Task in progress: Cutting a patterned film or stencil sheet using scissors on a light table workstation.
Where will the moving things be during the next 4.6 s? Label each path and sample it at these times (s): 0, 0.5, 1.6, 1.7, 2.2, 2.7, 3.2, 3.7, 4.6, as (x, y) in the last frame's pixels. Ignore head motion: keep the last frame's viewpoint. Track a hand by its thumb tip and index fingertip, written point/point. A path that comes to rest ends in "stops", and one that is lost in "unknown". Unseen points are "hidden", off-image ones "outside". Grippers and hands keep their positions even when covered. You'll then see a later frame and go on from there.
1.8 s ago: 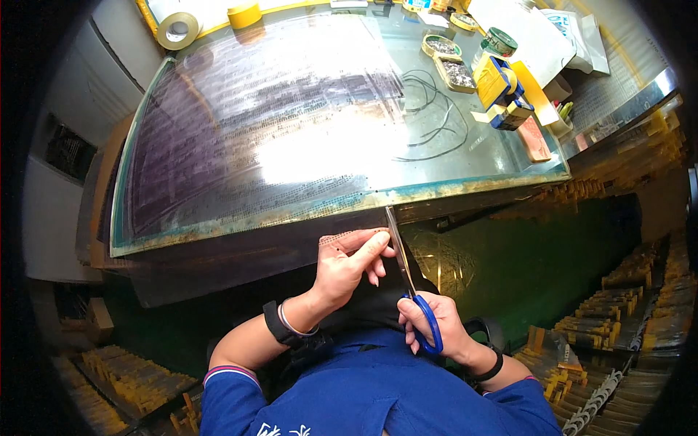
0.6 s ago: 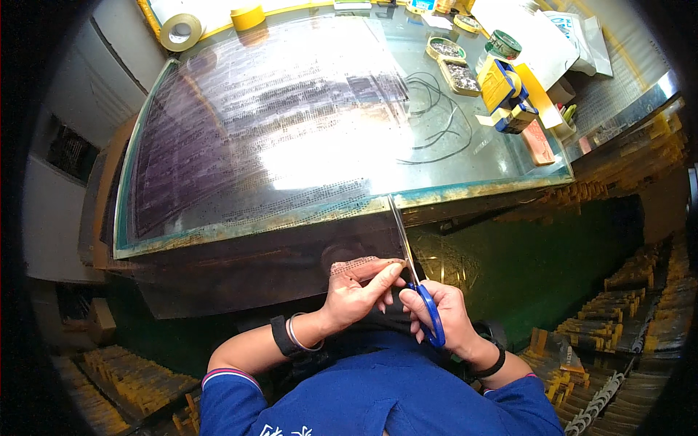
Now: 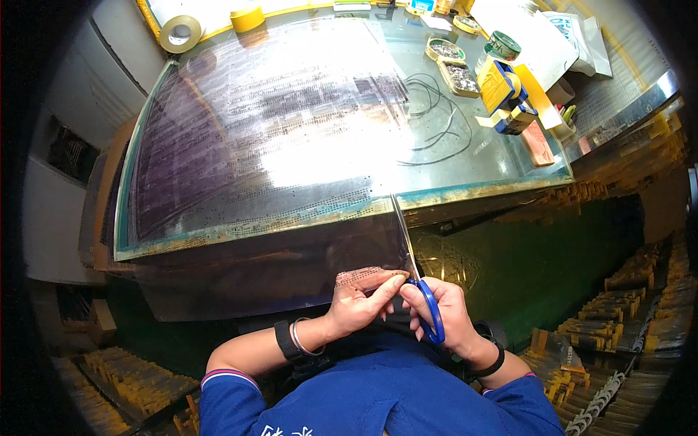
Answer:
blue-handled scissors: (416, 272) (417, 268) (417, 259) (417, 259) (422, 284) (418, 283) (413, 280) (409, 289) (405, 289)
transparent patterned film sheet: (281, 187) (284, 194) (285, 198) (284, 196) (263, 147) (261, 150) (257, 152) (260, 159) (263, 172)
left hand: (399, 282)/(407, 277) (399, 293)/(407, 286) (401, 298)/(408, 292) (398, 298)/(406, 295) (358, 247)/(370, 245) (352, 239)/(361, 243) (356, 240)/(361, 244) (363, 242)/(368, 245) (370, 248)/(376, 253)
right hand: (406, 287)/(402, 305) (406, 285)/(402, 301) (407, 271)/(405, 298) (408, 272)/(406, 298) (414, 306)/(424, 316) (416, 307)/(422, 315) (418, 304)/(423, 322) (398, 312)/(415, 324) (393, 307)/(416, 316)

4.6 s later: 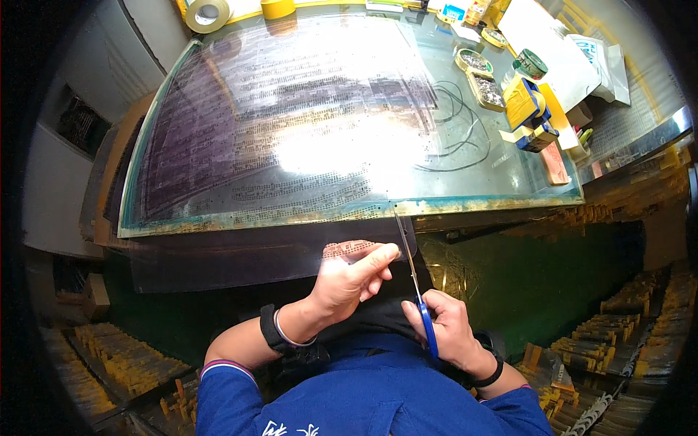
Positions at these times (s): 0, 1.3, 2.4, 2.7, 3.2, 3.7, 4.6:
blue-handled scissors: (418, 292) (424, 275) (428, 257) (425, 254) (420, 253) (420, 251) (418, 156)
transparent patterned film sheet: (289, 161) (296, 184) (306, 192) (304, 191) (300, 191) (299, 191) (276, 176)
left hand: (390, 249)/(395, 255) (413, 282)/(417, 295) (424, 299)/(425, 310) unknown
right hand: (404, 309)/(426, 319) (410, 295)/(424, 301) (410, 268)/(428, 284) (409, 266)/(426, 281) (403, 267)/(422, 279) (401, 267)/(420, 281) (410, 190)/(429, 182)

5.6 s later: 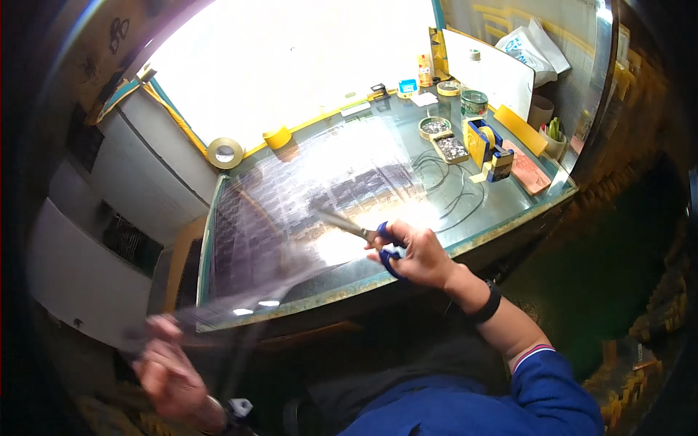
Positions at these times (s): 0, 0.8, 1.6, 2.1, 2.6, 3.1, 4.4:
blue-handled scissors: (369, 235) (416, 261) (439, 323) (433, 330) (434, 331) (434, 327) (433, 319)
transparent patterned film sheet: (273, 245) (303, 241) (313, 254) (315, 254) (318, 259) (317, 263) (324, 276)
left hand: (139, 357)/(156, 357) (385, 324)/(393, 328) (401, 298)/(409, 291) (405, 298)/(413, 292) (407, 298)/(416, 295) (409, 305)/(417, 302) (425, 330)/(430, 325)
right hand: (376, 259)/(375, 240) (399, 291)/(407, 289) (458, 320)/(437, 362) (434, 338)/(433, 363) (427, 345)/(436, 363) (426, 342)/(440, 357) (424, 332)/(430, 347)

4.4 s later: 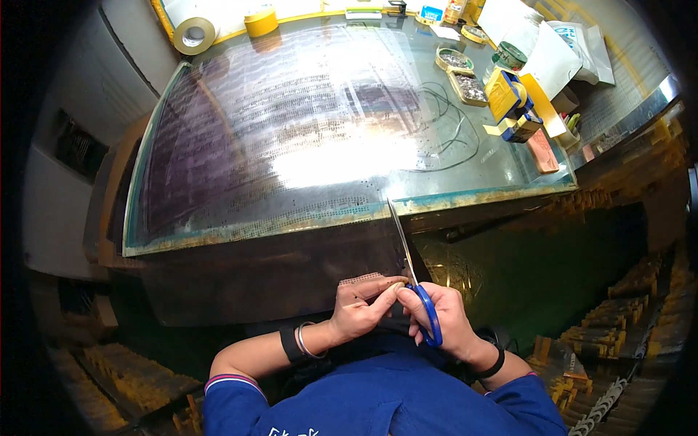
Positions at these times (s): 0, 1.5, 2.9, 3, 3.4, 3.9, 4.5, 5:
blue-handled scissors: (413, 278) (416, 263) (415, 288) (415, 289) (410, 292) (409, 287) (408, 282) (411, 273)
transparent patterned film sheet: (281, 194) (284, 203) (270, 162) (271, 162) (272, 167) (274, 177) (276, 189) (280, 196)
left hand: (398, 287)/(404, 281) (396, 301)/(404, 294) (365, 248)/(371, 253) (366, 248)/(372, 253) (372, 248)/(378, 253) (378, 256)/(385, 259) (385, 268)/(392, 273) (394, 279)/(403, 285)
right hand: (402, 293)/(402, 311) (405, 278)/(405, 302) (410, 309)/(421, 325) (406, 311)/(419, 326) (398, 311)/(420, 322) (395, 304)/(419, 316) (395, 299)/(417, 311) (398, 293)/(415, 301)

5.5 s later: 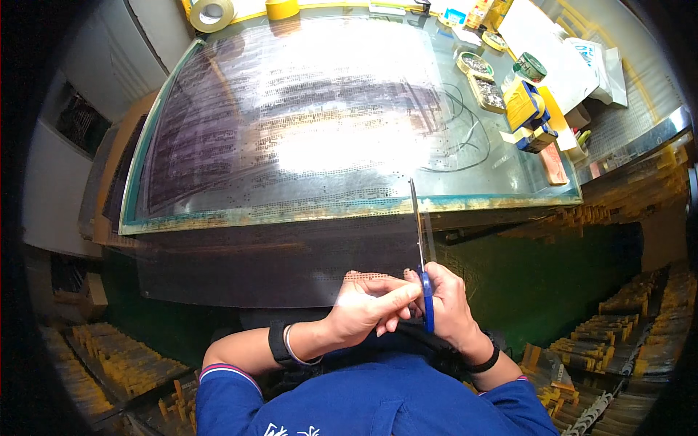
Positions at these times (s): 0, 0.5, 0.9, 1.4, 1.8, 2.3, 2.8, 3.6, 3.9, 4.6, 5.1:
blue-handled scissors: (421, 262) (422, 250) (420, 248) (420, 245) (453, 285) (472, 169) (520, 175) (463, 209) (459, 208) (445, 260) (431, 281)
transparent patterned film sheet: (297, 191) (301, 189) (300, 189) (299, 186) (286, 145) (305, 154) (292, 107) (247, 112) (289, 130) (292, 139) (295, 137)
left hand: (412, 288)/(417, 293) (415, 295)/(419, 300) (416, 297)/(421, 301) (417, 296)/(424, 302) (371, 262)/(382, 269) (347, 320)/(350, 328) (136, 267)/(149, 279) (143, 264)/(132, 239) (144, 248)/(142, 224) (387, 253)/(396, 256) (396, 231)/(402, 225)
right hand: (406, 278)/(424, 293) (406, 263)/(420, 277) (406, 260)/(419, 275) (402, 260)/(419, 275) (436, 297)/(441, 307) (437, 184)/(440, 180) (475, 193)/(483, 197) (433, 227)/(445, 229) (429, 231)/(440, 233) (450, 279)/(421, 290) (455, 286)/(414, 328)

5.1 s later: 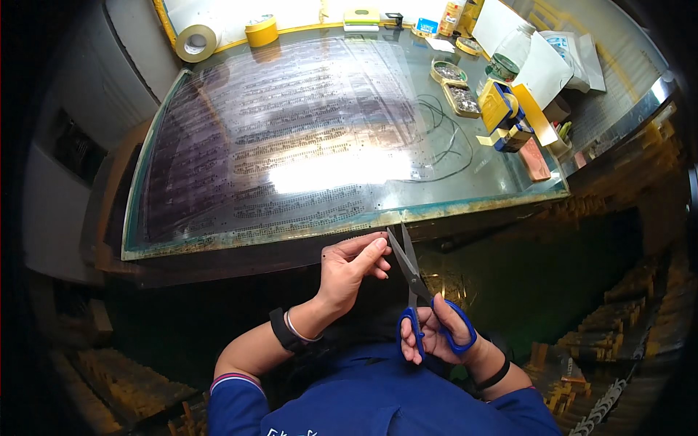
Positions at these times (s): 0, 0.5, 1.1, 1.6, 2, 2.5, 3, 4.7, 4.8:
blue-handled scissors: (418, 288) (409, 291) (409, 287) (407, 284) (406, 284) (408, 278) (409, 274) (411, 302) (410, 301)
transparent patterned film sheet: (278, 161) (283, 167) (280, 171) (279, 178) (280, 186) (281, 194) (284, 201) (260, 170) (259, 170)
left hand: (380, 243)/(386, 236) (387, 243)/(394, 239) (385, 249)/(393, 244) (386, 262)/(392, 255) (389, 274)/(396, 267) (392, 286)/(398, 278) (392, 298)/(400, 287) (351, 257)/(361, 259) (350, 256)/(360, 259)
right hand: (442, 291)/(404, 334) (407, 307)/(401, 330) (400, 306)/(403, 325) (395, 304)/(405, 322) (395, 303)/(400, 319) (397, 297)/(400, 314) (400, 292)/(399, 308) (410, 322)/(419, 331) (409, 322)/(419, 331)

